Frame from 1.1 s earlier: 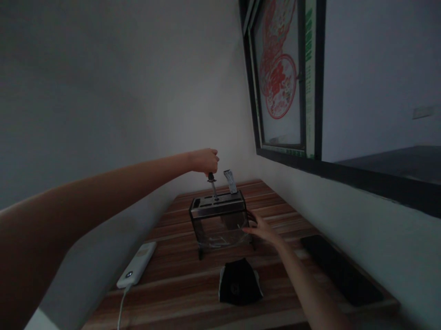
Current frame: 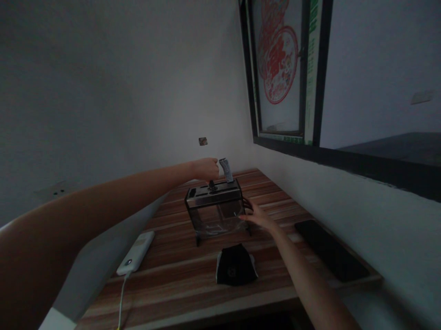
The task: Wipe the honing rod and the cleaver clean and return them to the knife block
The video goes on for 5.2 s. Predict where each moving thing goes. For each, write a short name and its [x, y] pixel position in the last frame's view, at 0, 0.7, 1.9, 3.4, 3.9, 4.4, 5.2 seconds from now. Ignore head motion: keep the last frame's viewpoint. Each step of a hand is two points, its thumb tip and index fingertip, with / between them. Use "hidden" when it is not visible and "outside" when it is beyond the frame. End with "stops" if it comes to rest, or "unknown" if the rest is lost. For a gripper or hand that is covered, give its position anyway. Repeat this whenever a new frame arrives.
steel cleaver: [228, 196] [228, 196] [228, 196] [227, 201] [231, 201] [230, 200] [227, 182]
left hand: [210, 180]/[208, 180] [212, 179]/[209, 182] [201, 155]/[204, 156] [182, 220]/[188, 226] stops
right hand: [240, 218]/[240, 197] [240, 218]/[240, 196] [240, 217]/[240, 197] [226, 181]/[229, 181] [231, 180]/[234, 181] [229, 180]/[231, 180] [227, 165]/[231, 165]

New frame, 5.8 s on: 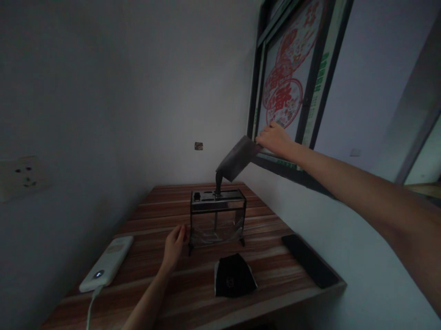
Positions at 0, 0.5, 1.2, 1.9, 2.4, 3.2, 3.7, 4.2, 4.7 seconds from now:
steel cleaver: [243, 154] [299, 146] [290, 261] [273, 265] [264, 269] [248, 278] [228, 277] [221, 282] [215, 264]
black and white cloth: [234, 276] [234, 276] [235, 277] [226, 289] [220, 313] [191, 289] [228, 315] [229, 324] [210, 300]
left hand: [187, 225]/[188, 234] [179, 227]/[182, 232] [226, 274]/[230, 269] [228, 324]/[228, 287] outside/[225, 307] [186, 301]/[191, 280] outside/[254, 318] outside/[257, 326] outside/[236, 295]
right hand: [260, 139]/[261, 143] [286, 182]/[290, 196] [292, 305]/[298, 325] [283, 313]/outside [273, 315]/outside [258, 328]/outside outside outside outside

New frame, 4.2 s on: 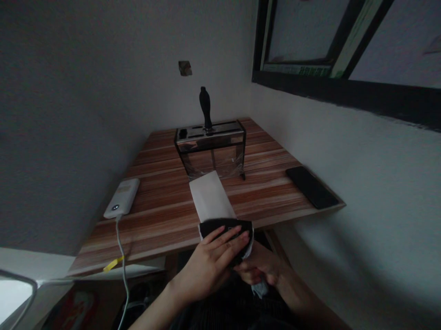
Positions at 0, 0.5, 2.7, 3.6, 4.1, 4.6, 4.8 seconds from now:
steel cleaver: [216, 211] [207, 199] [220, 197] [221, 216] [216, 188] stops
black and white cloth: [226, 236] [210, 222] [227, 221] [201, 179] [220, 208] [223, 216] [221, 212]
left hand: [225, 260]/[248, 240] [217, 242]/[230, 220] [236, 244]/[247, 223] [212, 191]/[218, 172] [231, 230]/[241, 210] [234, 240]/[247, 222] [233, 236]/[245, 218]
right hand: [233, 269]/[239, 263] [228, 255]/[235, 261] [233, 237]/[225, 234] [226, 262]/[237, 252] [229, 251]/[238, 245] [229, 239]/[225, 243] [227, 251]/[232, 247]

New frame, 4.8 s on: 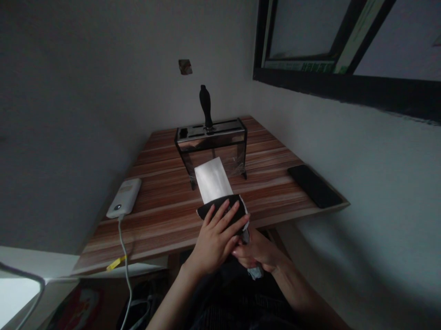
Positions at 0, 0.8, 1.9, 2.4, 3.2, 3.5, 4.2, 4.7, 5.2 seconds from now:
steel cleaver: [217, 190] [220, 218] [227, 216] [213, 186] [217, 188] [218, 188] [215, 186] [224, 214] [220, 212]
black and white cloth: [223, 212] [198, 184] [210, 195] [219, 210] [222, 211] [222, 211] [220, 209] [205, 184] [201, 173]
left hand: [234, 235]/[247, 218] [211, 199]/[216, 178] [223, 212]/[227, 189] [230, 231]/[243, 213] [227, 238]/[246, 218] [226, 234]/[246, 217] [228, 229]/[242, 211] [216, 201]/[225, 181] [213, 185]/[218, 167]
right hand: [229, 251]/[234, 247] [224, 268]/[234, 256] [229, 261]/[238, 250] [230, 251]/[237, 242] [234, 248]/[241, 239] [233, 247]/[242, 240] [232, 238]/[240, 246] [226, 249]/[238, 247] [226, 256]/[239, 248]

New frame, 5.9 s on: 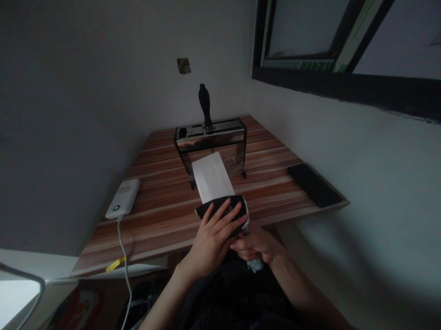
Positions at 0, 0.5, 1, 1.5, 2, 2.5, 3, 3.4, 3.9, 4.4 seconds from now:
steel cleaver: [216, 190] [212, 189] [222, 218] [218, 216] [226, 216] [219, 195] [220, 196] [209, 186] [221, 217] [222, 219]
black and white cloth: [223, 213] [218, 211] [203, 190] [197, 176] [208, 194] [223, 217] [225, 219] [211, 206] [200, 183] [200, 179]
left hand: [233, 234]/[246, 218] [228, 233]/[240, 213] [213, 206]/[222, 188] [209, 187]/[214, 171] [220, 209]/[229, 193] [232, 238]/[246, 221] [234, 241]/[247, 224] [221, 222]/[232, 205] [212, 195]/[218, 178] [212, 188]/[216, 171]
right hand: [230, 247]/[239, 243] [229, 254]/[234, 244] [228, 265]/[233, 249] [228, 268]/[235, 253] [231, 260]/[234, 248] [232, 249]/[238, 247] [230, 250]/[234, 244] [229, 261]/[234, 250] [230, 270]/[237, 253] [229, 268]/[234, 254]

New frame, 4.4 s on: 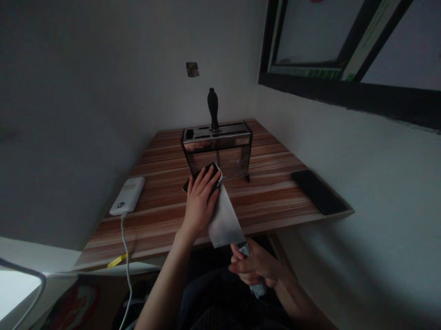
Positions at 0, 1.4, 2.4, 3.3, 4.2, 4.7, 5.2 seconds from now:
steel cleaver: [225, 221] [222, 195] [218, 186] [224, 220] hidden hidden [223, 196]
black and white cloth: [204, 181] [229, 217] [222, 205] [207, 181] [232, 225] [232, 228] [228, 217]
left hand: [216, 189]/[220, 173] [238, 239]/[250, 220] [232, 223]/[244, 207] [218, 194]/[225, 177] [242, 250]/[253, 231] [241, 254]/[254, 237] [237, 239]/[249, 223]
right hand: [231, 272]/[236, 258] [232, 249]/[228, 250] [232, 264]/[240, 251] [230, 272]/[236, 257] unknown

